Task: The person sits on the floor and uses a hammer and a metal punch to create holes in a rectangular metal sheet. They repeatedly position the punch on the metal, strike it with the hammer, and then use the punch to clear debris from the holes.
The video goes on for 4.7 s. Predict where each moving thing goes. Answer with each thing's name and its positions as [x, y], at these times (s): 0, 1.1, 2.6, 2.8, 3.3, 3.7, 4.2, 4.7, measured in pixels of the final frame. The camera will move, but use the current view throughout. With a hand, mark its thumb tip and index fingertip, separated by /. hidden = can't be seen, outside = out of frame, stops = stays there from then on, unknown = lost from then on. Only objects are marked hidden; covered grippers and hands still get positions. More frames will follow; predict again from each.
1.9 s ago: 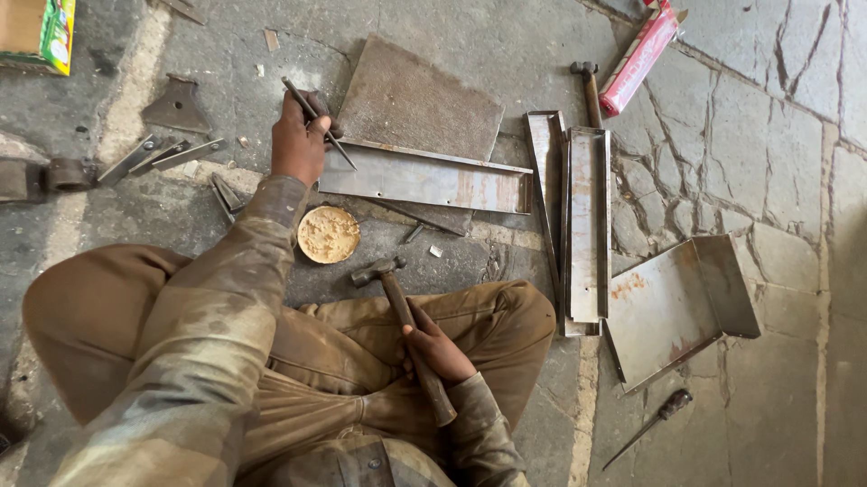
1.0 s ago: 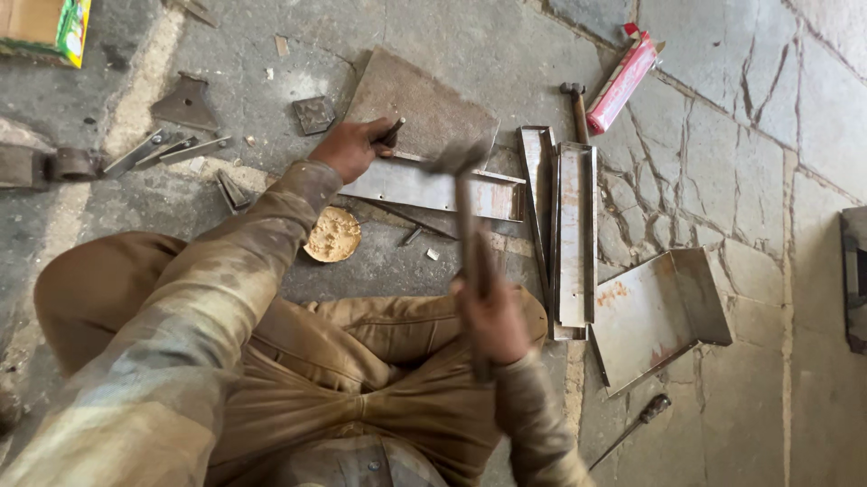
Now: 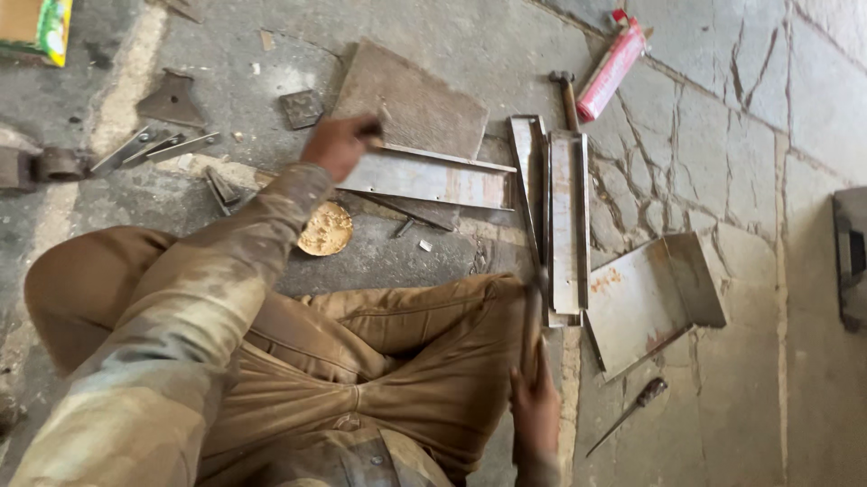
thin metal punch: [368, 131] [498, 371] [532, 380] [553, 377] [558, 371] [507, 297] [501, 294] [547, 327]
heavily rusted rectangular metal sheet: [423, 179] [415, 188] [345, 323] [341, 327] [342, 328] [343, 335] stops
left hand: [377, 135]/[383, 126] [407, 205]/[412, 194] [420, 372]/[454, 303] [421, 377]/[454, 305] [419, 378]/[453, 305] [420, 381]/[453, 312] stops
right hand: [513, 368]/[543, 340] [494, 365]/[481, 357] [526, 360]/[522, 353] [538, 361]/[530, 353] [546, 357]/[536, 351] [498, 296]/[497, 289] [511, 291]/[502, 294] [533, 318]/[523, 318]

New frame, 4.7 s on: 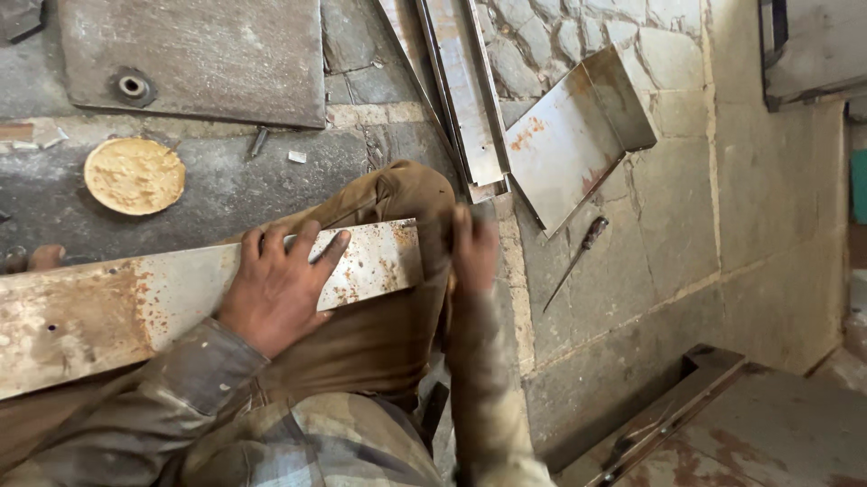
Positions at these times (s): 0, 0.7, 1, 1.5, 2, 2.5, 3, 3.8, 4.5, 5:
thin metal punch: [467, 216] [408, 248] [393, 241] [285, 284] [343, 215] [264, 212] [201, 219] [172, 205] [210, 254] [185, 329]
heavily rusted rectangular metal sheet: [187, 300] [182, 308] [162, 308] [148, 310] [157, 310] [148, 315] [154, 308] [154, 313] [170, 313] [148, 330]
left hand: [325, 316]/[344, 231] [296, 329]/[266, 217] [248, 315]/[243, 228] [250, 313]/[240, 233] [251, 312]/[244, 234] [267, 283]/[249, 235] [278, 283]/[263, 241] [269, 287]/[256, 245] [291, 273]/[297, 256] [278, 270]/[265, 234]
right hand: [450, 210]/[440, 212] [403, 240]/[380, 247] [381, 234]/[359, 241] [296, 279]/[288, 270] [333, 205]/[331, 197] [235, 217]/[221, 227] [180, 206]/[183, 213] [138, 202]/[158, 218] [160, 272]/[162, 284] [167, 326]/[154, 305]

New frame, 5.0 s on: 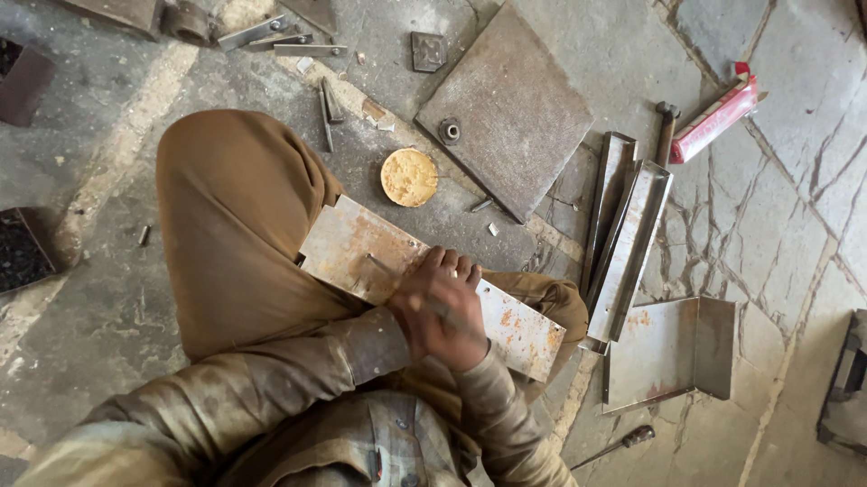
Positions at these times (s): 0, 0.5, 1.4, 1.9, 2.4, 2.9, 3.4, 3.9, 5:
thin metal punch: [425, 299] [437, 275] [331, 326] [648, 339] [607, 319] [641, 385] [693, 400] [574, 399] [592, 366]
heavily rusted rectangular metal sheet: [431, 288] [433, 289] [441, 296] [450, 42] outside [292, 50] stops
rust-stained rectangular metal sheet: [630, 252] [630, 252] [630, 252] [630, 252] [643, 264] [564, 278] [428, 266] [408, 266] [411, 271]
left hand: [459, 295]/[468, 266] [465, 302]/[474, 275] [435, 310]/[457, 288] [486, 99]/[465, 4] [434, 15]/outside [567, 274]/[658, 335] [503, 291]/[493, 260] [453, 340]/[513, 289] [469, 326]/[522, 290]
right hand: [417, 289]/[419, 271] [412, 282]/[396, 275] [389, 264]/[400, 241] [656, 325]/[646, 321] [616, 315]/[622, 320] [653, 358]/[650, 357] [675, 367]/[694, 343] [568, 375]/[545, 367] [566, 349]/[551, 345]

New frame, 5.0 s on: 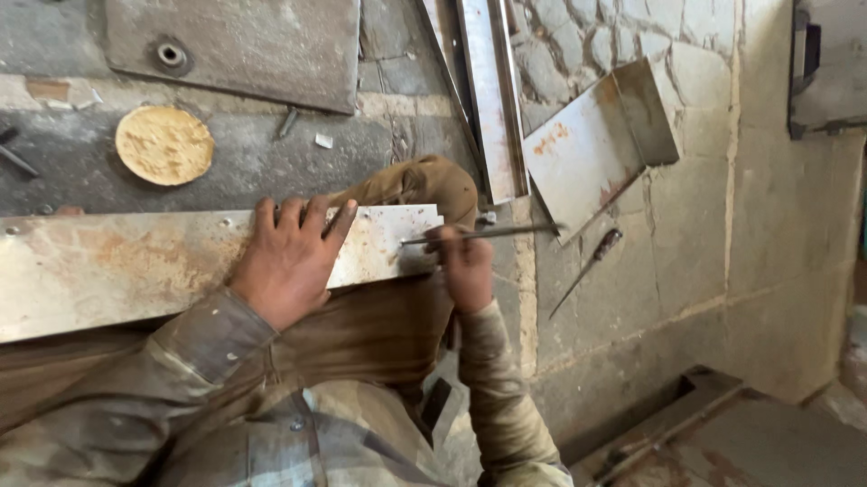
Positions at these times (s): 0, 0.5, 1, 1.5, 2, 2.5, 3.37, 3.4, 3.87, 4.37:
thin metal punch: [480, 234] [390, 321] [461, 236] [409, 199] [426, 214] [392, 308] [264, 167] [282, 175] [213, 220] [249, 171]
rust-stained rectangular metal sheet: [203, 264] [210, 269] [206, 270] [194, 270] [207, 277] [214, 271] [221, 271] [217, 276] [215, 278] [242, 280]
left hand: [318, 277]/[348, 206] [314, 278]/[341, 206] [318, 280]/[332, 203] [316, 266]/[330, 201] [318, 274]/[333, 210] [327, 269]/[341, 210] [327, 259]/[329, 226] [340, 263]/[340, 228] [343, 240]/[318, 213] [335, 229]/[352, 216]
right hand: [445, 234]/[430, 237] [393, 285]/[388, 271] [438, 224]/[417, 229] [399, 201]/[401, 200] [421, 203]/[405, 213] [394, 266]/[388, 263] [253, 175]/[265, 187] [268, 173]/[281, 191] [208, 223]/[220, 220] [212, 190]/[199, 196]

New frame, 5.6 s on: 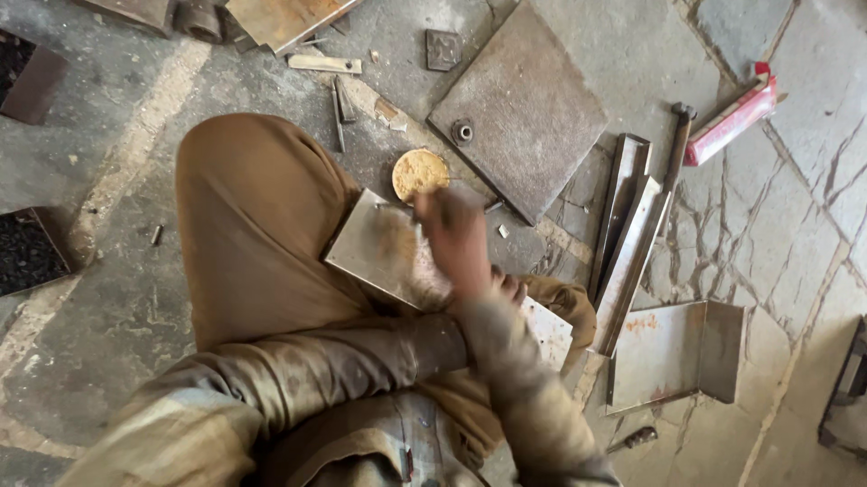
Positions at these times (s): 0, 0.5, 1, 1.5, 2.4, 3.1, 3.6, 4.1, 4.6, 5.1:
thin metal punch: [433, 204] [439, 209] [799, 349] [599, 348] [616, 313] [612, 392] [595, 347] [586, 352] [566, 377] [565, 339]
rust-stained rectangular metal sheet: [447, 281] [447, 280] [505, 223] outside [289, 44] stops
lightly rusted rectangular metal sheet: [627, 265] [627, 265] [627, 265] [640, 286] [420, 264] [402, 275] [409, 272] [406, 276] [411, 279] [429, 286]
left hand: [481, 289]/[517, 280] [492, 310]/[520, 278] [525, 251]/[572, 211] [448, 36]/outside [454, 341]/[511, 272] [447, 344]/[504, 276] [451, 338]/[508, 274] [454, 338]/[510, 275] [458, 341]/[509, 275] [458, 336]/[500, 268]
right hand: [413, 196]/[408, 203] [421, 212]/[409, 215] [766, 289]/[747, 270] [599, 329]/[613, 336] [615, 308]/[635, 286] [611, 369]/[589, 362] [592, 334]/[586, 331] [590, 345]/[573, 341] [584, 366]/[562, 358] [553, 320]/[527, 317]

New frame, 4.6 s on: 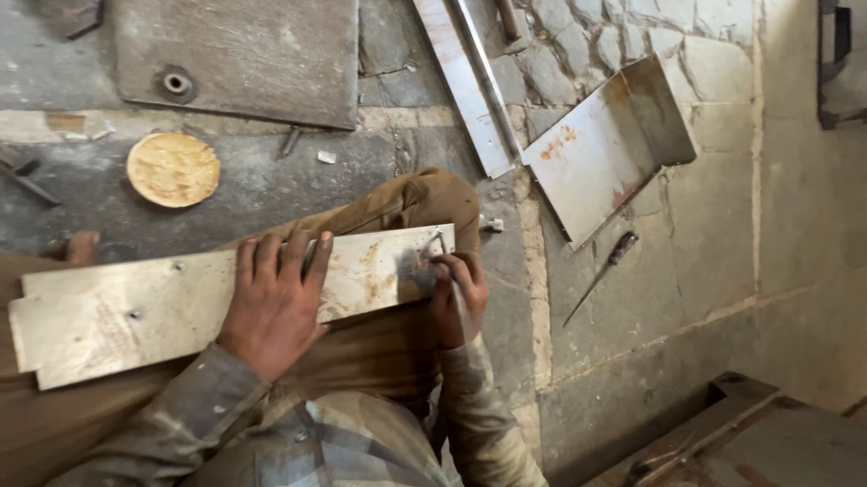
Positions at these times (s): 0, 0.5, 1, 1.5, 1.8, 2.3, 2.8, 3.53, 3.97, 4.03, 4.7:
thin metal punch: [457, 287] [434, 252] [310, 289] [381, 228] [420, 274] [314, 235] [285, 265] [286, 277] [163, 313] [142, 231] [153, 411]
lightly rusted rectangular metal sheet: [233, 300] [264, 292] [266, 297] [262, 299] [279, 290] [298, 281] [309, 281] [314, 282] [309, 272] [313, 272] [303, 271]
left hand: [324, 326]/[321, 233] [316, 324]/[304, 233] [312, 311]/[301, 247] [311, 322]/[298, 241] [322, 321]/[304, 245] [331, 295]/[325, 257] [334, 290]/[323, 254] [343, 282]/[327, 256] [288, 267]/[295, 237] [352, 273]/[325, 246] [347, 291]/[315, 249]
right hand: [464, 267]/[448, 269] [409, 242]/[389, 253] [336, 279]/[324, 267] [367, 214]/[364, 214] [352, 257]/[343, 262] [263, 240]/[264, 242] [258, 280]/[245, 272] [232, 297]/[224, 298] [153, 310]/[176, 303] [137, 280]/[174, 275] [172, 362]/[155, 360]

